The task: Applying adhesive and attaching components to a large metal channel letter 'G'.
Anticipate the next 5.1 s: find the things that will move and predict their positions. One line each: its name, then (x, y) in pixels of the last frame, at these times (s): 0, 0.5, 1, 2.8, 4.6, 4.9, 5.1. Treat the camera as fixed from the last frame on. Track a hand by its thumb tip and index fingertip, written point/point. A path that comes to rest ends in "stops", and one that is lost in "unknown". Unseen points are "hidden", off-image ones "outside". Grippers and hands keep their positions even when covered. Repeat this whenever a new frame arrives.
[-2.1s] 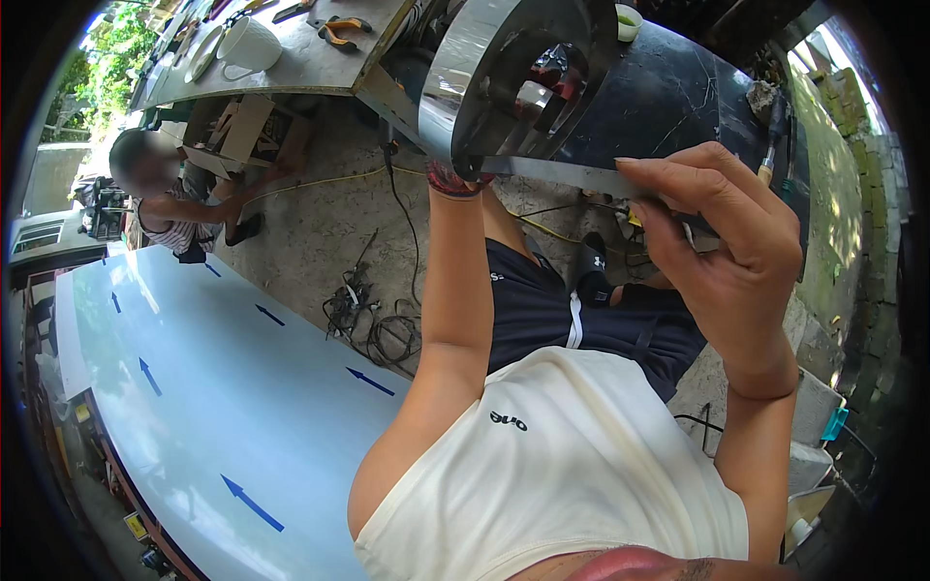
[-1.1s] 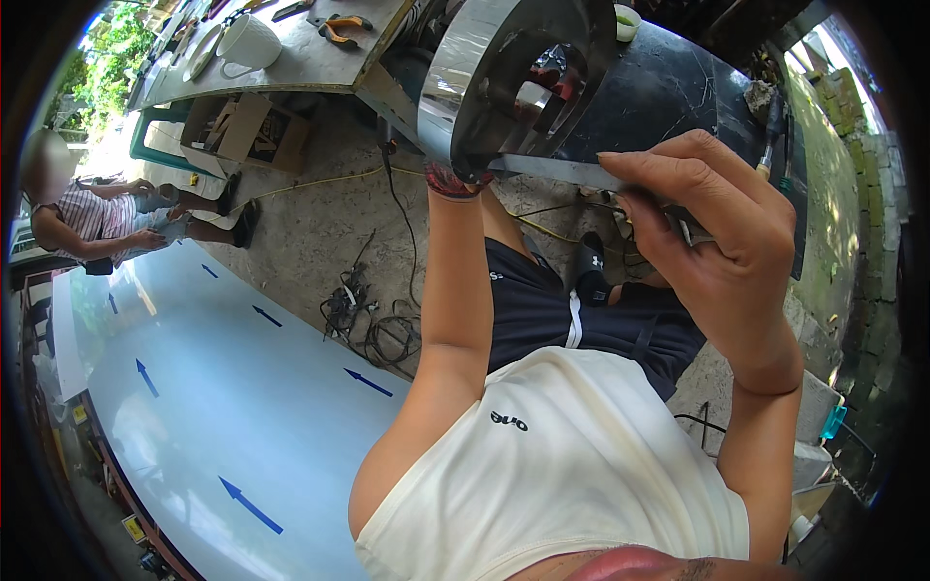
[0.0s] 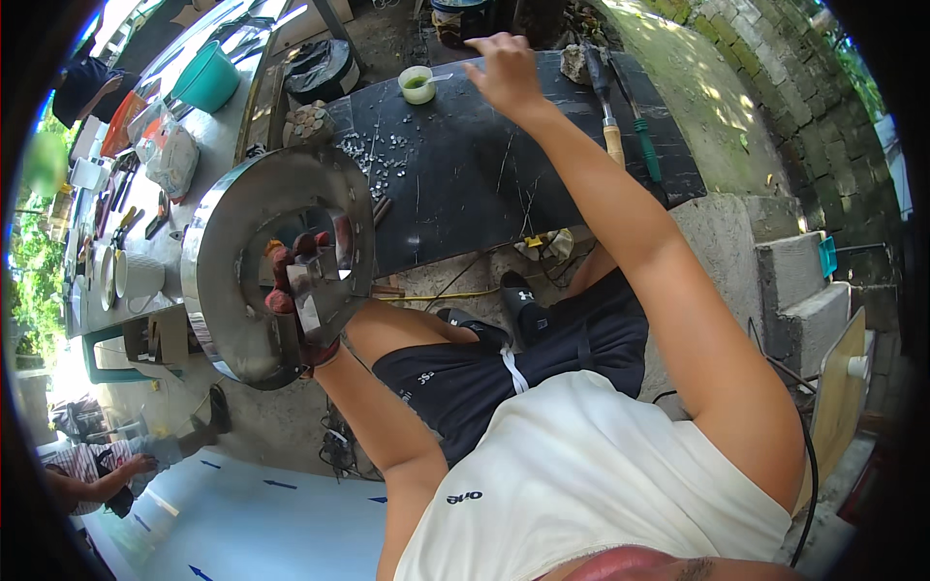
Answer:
metal channel letter G: (279, 264) (288, 237) (319, 223) (339, 210) (350, 214) (323, 230) (311, 246)
flat metal applicator strip: (462, 44) (419, 94) stops
soldering iron with wooden handle: (606, 109) (602, 109) (633, 112) (455, 295) hidden (565, 135) (645, 77)
left hand: (274, 306)/(279, 253) (275, 297)/(270, 241) (287, 270)/(275, 220) (321, 251)/(310, 209) (324, 256)/(321, 213) (310, 279)/(315, 227) (299, 286)/(310, 234)
right hand: (471, 68)/(476, 48) (603, 147)/(621, 146) (703, 161)/(696, 128) (675, 226)/(601, 157) unknown

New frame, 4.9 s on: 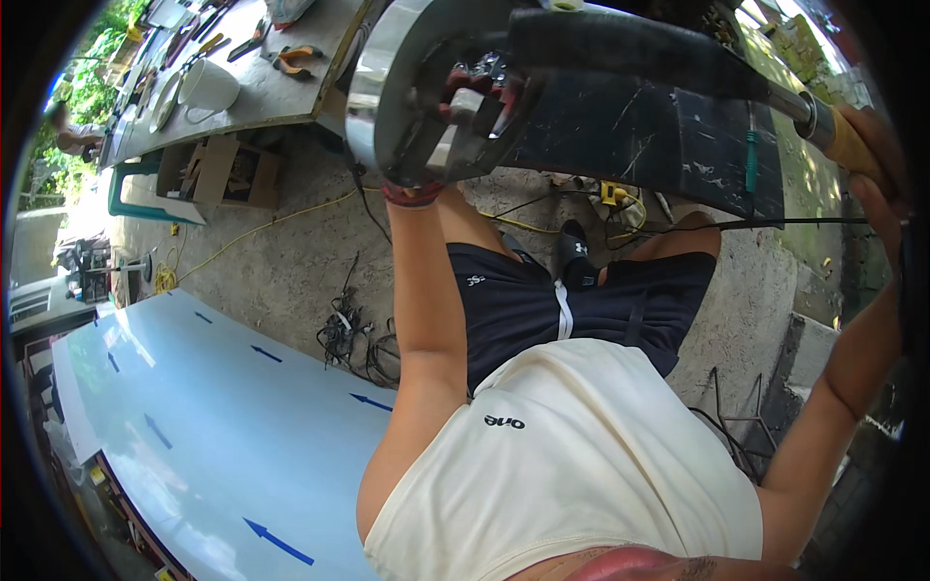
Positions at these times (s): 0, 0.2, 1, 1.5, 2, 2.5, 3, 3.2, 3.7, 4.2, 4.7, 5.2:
metal channel letter G: (443, 87) (420, 98) (495, 106) (538, 131) (561, 153) (572, 158) (612, 156) (614, 144) (612, 138) stops
soldering iron with wooden handle: (734, 84) (784, 88) (727, 112) (731, 119) stops
left hand: (411, 128)/(434, 83) (398, 130)/(430, 84) (450, 163)/(493, 101) (477, 176)/(538, 119) (481, 196)/(541, 143) (485, 170)/(549, 137) (556, 181)/(558, 169) (569, 182)/(561, 155) (556, 176)/(549, 148) (538, 125)/(532, 104) (545, 105)/(535, 93) (543, 104)/(534, 93)
right hand: (846, 198)/(838, 137) (802, 153)/(806, 126) (717, 141)/(732, 140) (673, 144)/(680, 128) (643, 158)/(644, 141) (654, 158)/(657, 156) (674, 166)/(675, 175) (671, 160)/(673, 169) (671, 161)/(677, 162) (684, 182)/(689, 171) (692, 188)/(695, 179) (690, 189)/(693, 181)

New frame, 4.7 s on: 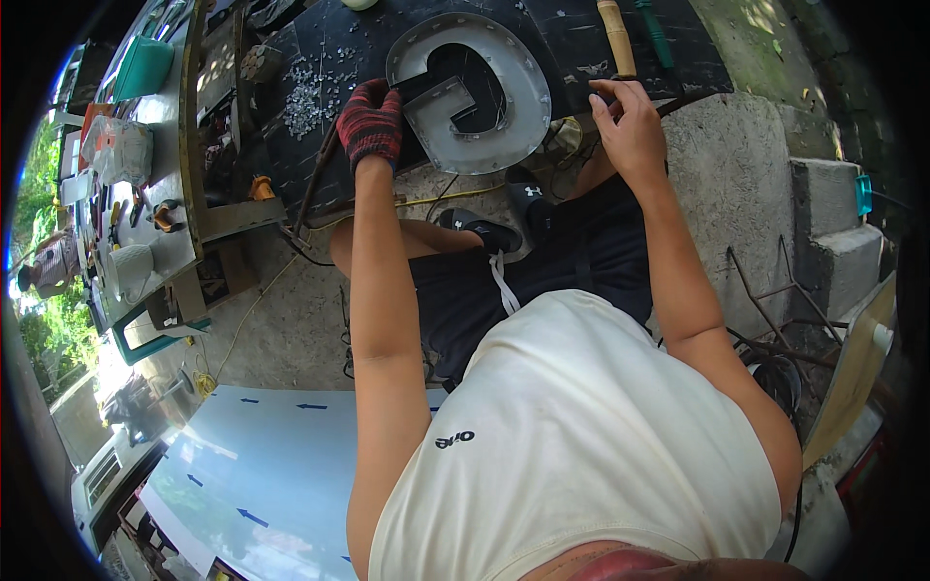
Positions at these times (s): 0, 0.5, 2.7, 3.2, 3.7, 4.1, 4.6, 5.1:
metal channel letter G: (469, 93) (469, 93) (469, 93) (469, 93) (478, 96) (462, 99) (422, 116) (401, 109)

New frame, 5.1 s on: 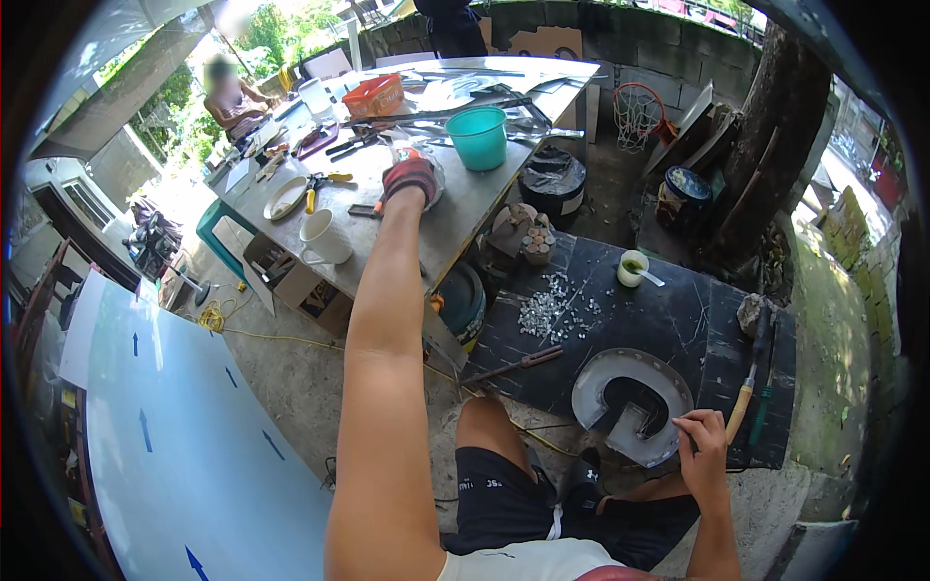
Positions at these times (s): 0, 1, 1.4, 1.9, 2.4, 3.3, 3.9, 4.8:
bunch of long silver bolts: hidden hidden (357, 155) (556, 341) (555, 358) (561, 369) (565, 367) (566, 363)
long silver bolt: hidden hidden hidden hidden (564, 363) (642, 381) (662, 406) (668, 423)
left hand: (420, 168)/(416, 171) (410, 144)/(412, 146) (362, 146)/(364, 141) (533, 315)/(538, 312) (547, 336)/(552, 334) (546, 366)/(553, 361) (547, 369)/(552, 358) (465, 273)/(466, 246)
right hand: (684, 433)/(680, 423) (684, 435)/(680, 426) (681, 442)/(677, 433) (568, 365)/(578, 331) (569, 376)/(570, 364) (641, 400)/(637, 389) (659, 423)/(663, 411) (663, 438)/(667, 426)

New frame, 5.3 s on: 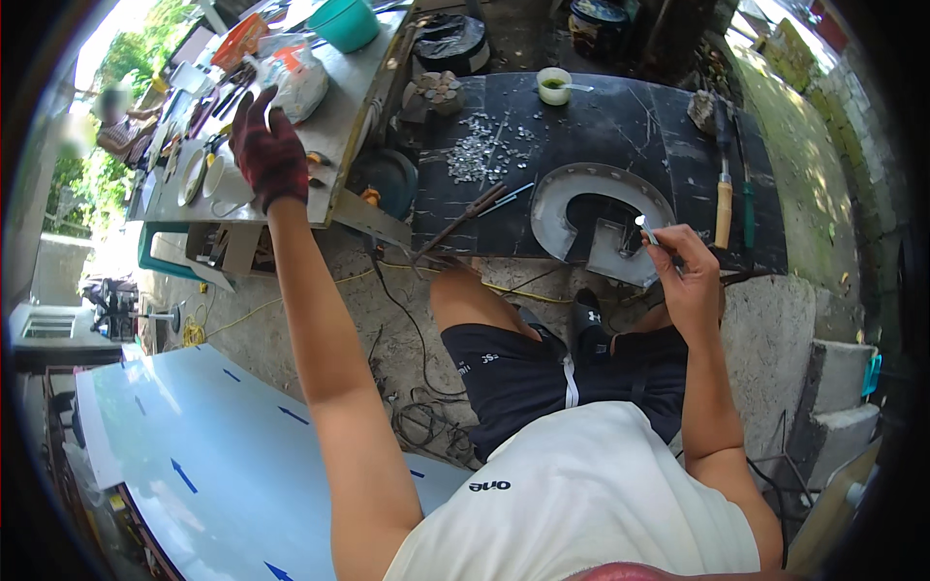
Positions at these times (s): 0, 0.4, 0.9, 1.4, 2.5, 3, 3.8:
long silver bolt: (647, 231) (557, 261) (594, 232) (651, 220) (545, 79) (547, 78) (569, 181)
left hand: (279, 110)/(275, 88) (566, 272)/(567, 247) (490, 215)/(492, 201) (535, 233)/(517, 203) (479, 290)/(477, 270) (481, 287)/(482, 271) (482, 283)/(484, 269)
right hand: (650, 247)/(651, 233) (577, 280)/(571, 265) (610, 250)/(609, 238) (659, 228)/(660, 216) (547, 68)/(543, 68) (549, 72)/(546, 71) (571, 186)/(568, 179)

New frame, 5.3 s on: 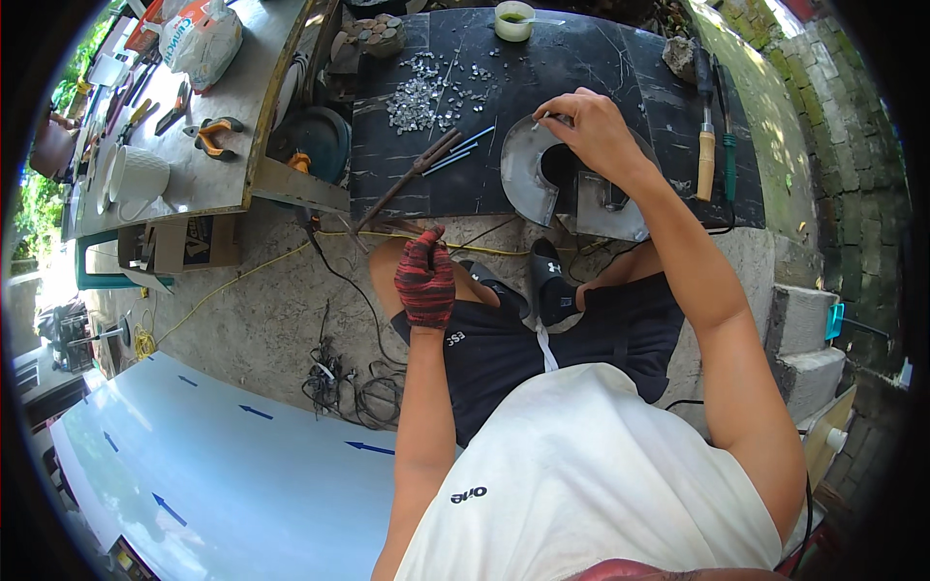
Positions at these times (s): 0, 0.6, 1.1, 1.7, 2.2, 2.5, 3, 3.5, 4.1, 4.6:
long silver bolt: (539, 122) (536, 128) (522, 8) (513, 12) (539, 74) (537, 127) (529, 126) (531, 119) (537, 117) hidden
left hand: (438, 245)/(438, 229) (440, 244)/(441, 230) (441, 245)/(442, 229) (444, 244)/(444, 229) (441, 242)/(441, 226) (442, 232)/(438, 215) (504, 116)/(482, 111) (529, 112)/(510, 120) (539, 111)/(518, 123) (535, 118)/(519, 120)
right hand: (547, 122)/(540, 114) (544, 128)/(538, 120) (523, 1)/outside (515, 9)/(514, 8) (548, 61)/(544, 55) (544, 123)/(540, 114) (535, 126)/(533, 116) (537, 123)/(537, 117) (552, 83)/(543, 72) (463, 84)/(454, 84)

